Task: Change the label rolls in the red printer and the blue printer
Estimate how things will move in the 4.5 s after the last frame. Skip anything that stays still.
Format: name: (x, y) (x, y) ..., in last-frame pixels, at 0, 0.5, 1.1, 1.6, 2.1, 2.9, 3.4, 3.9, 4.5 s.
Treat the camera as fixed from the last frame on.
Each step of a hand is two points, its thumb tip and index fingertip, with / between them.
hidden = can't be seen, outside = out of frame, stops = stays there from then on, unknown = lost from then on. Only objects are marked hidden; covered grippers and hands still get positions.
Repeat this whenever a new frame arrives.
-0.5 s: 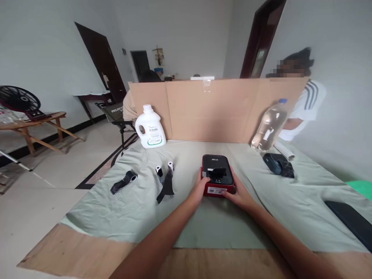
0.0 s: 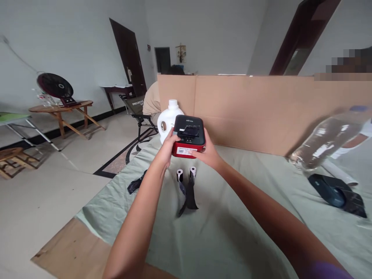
red label printer with black lid: (188, 136) (177, 151) stops
dark blue label printer: (335, 193) (335, 193) (335, 193) (332, 194) (251, 198) (249, 203) (246, 203) (246, 202) (247, 197)
left hand: (180, 138)/(182, 127) (169, 150)/(171, 148) (233, 182)/(244, 165) (277, 275)/(287, 251) outside (230, 208)/(235, 191) (225, 203)/(235, 191) (227, 202)/(236, 190) (242, 185)/(236, 168)
right hand: (189, 151)/(200, 124) (177, 160)/(182, 143) (277, 180)/(275, 173) (318, 186)/(333, 176) (244, 199)/(251, 184) (266, 182)/(259, 175) stops

